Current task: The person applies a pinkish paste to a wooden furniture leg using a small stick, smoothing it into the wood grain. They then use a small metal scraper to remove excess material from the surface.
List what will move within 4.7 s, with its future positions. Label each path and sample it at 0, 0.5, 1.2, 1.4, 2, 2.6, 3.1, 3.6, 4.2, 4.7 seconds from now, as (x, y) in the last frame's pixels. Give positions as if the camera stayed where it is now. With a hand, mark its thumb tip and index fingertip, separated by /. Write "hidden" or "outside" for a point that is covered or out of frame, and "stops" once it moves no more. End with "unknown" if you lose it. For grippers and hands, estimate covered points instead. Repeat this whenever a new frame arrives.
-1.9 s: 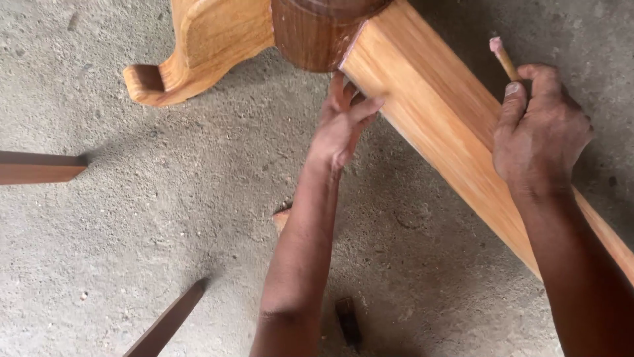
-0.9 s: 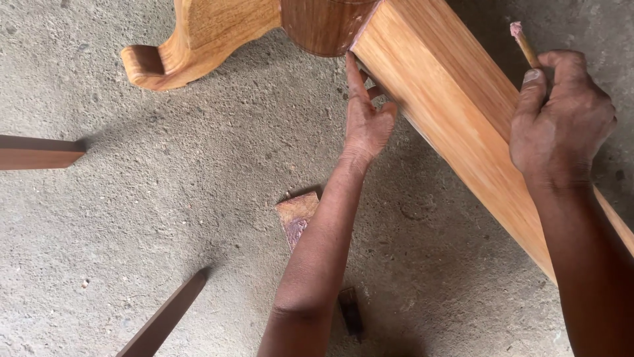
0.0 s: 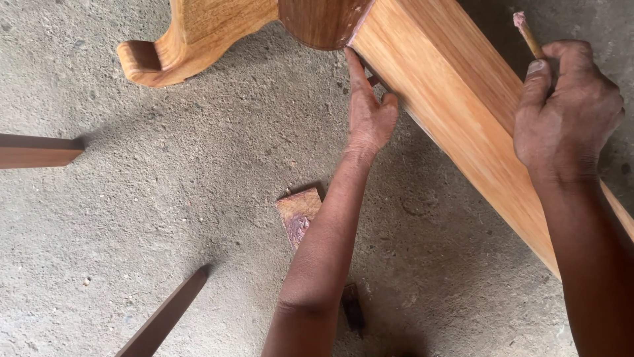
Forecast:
small wooden stick with pink tip: (530, 38) (530, 34) (528, 42) (527, 46) (343, 92) (341, 74) (343, 73) (342, 85) (339, 73) (341, 72)
left hand: (385, 100)/(342, 48) (385, 102)/(342, 54) (352, 100)/(329, 69) (310, 84)/(307, 88) (256, 129)/(201, 121) stops
right hand: (547, 65)/(548, 62) (547, 66)/(548, 58) (543, 65)/(546, 64) (546, 72)/(543, 65) (351, 108)/(340, 110) (344, 87)/(337, 91) (347, 86)/(340, 89) (345, 98)/(337, 97) (342, 86)/(332, 89) (344, 91)/(338, 89)

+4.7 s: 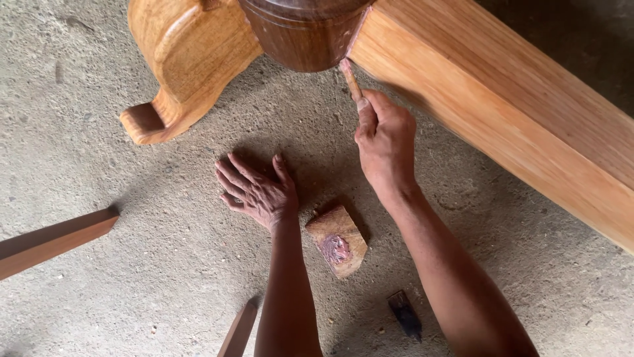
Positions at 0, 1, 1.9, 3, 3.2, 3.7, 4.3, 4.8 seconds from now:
small wooden stick with pink tip: (353, 83) (352, 85) (364, 76) (356, 82) (359, 76) (376, 64) (355, 109) (352, 83)
right hand: (359, 101)/(352, 101) (356, 97)/(347, 100) (371, 92)/(361, 93) (362, 97)/(353, 99) (367, 95)/(358, 94) (384, 84)/(373, 80) (361, 123)/(349, 118) (358, 98)/(345, 98)

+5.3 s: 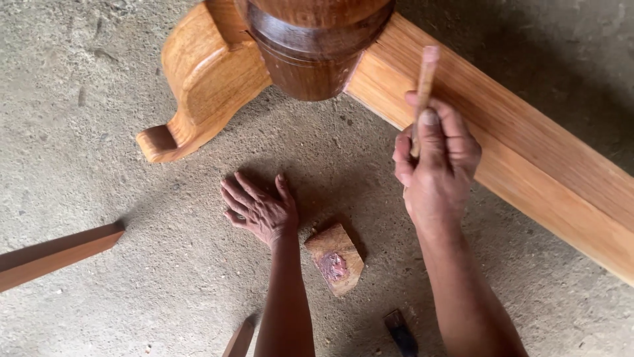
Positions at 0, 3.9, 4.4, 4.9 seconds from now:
left hand: (277, 175)/(231, 174) (332, 112)/(276, 110) (267, 229)/(242, 232) (277, 231)/(244, 233)

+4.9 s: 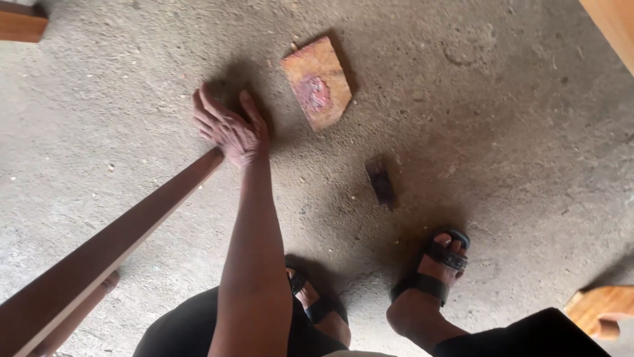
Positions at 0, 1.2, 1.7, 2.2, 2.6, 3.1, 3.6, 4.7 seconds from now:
small dark metal scraper: (380, 182) (364, 159) outside outside outside outside outside outside
left hand: (242, 91)/(198, 84) (362, 126)/(353, 151) (251, 68)/(199, 63) stops

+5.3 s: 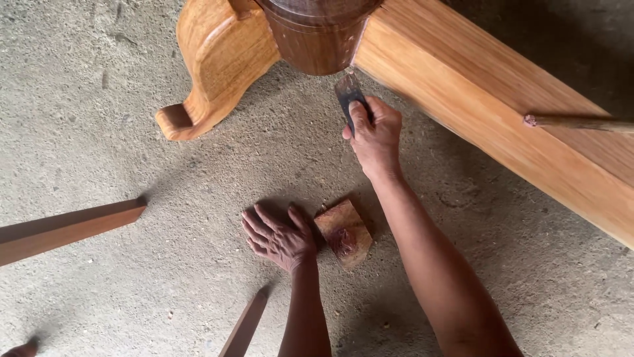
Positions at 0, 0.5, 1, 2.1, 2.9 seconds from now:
small dark metal scraper: (350, 97) (346, 92) (349, 89) (348, 89) (361, 73)
right hand: (352, 102)/(346, 109) (346, 94)/(340, 101) (351, 91)/(347, 94) (348, 93)/(344, 102) (364, 77)/(353, 84)

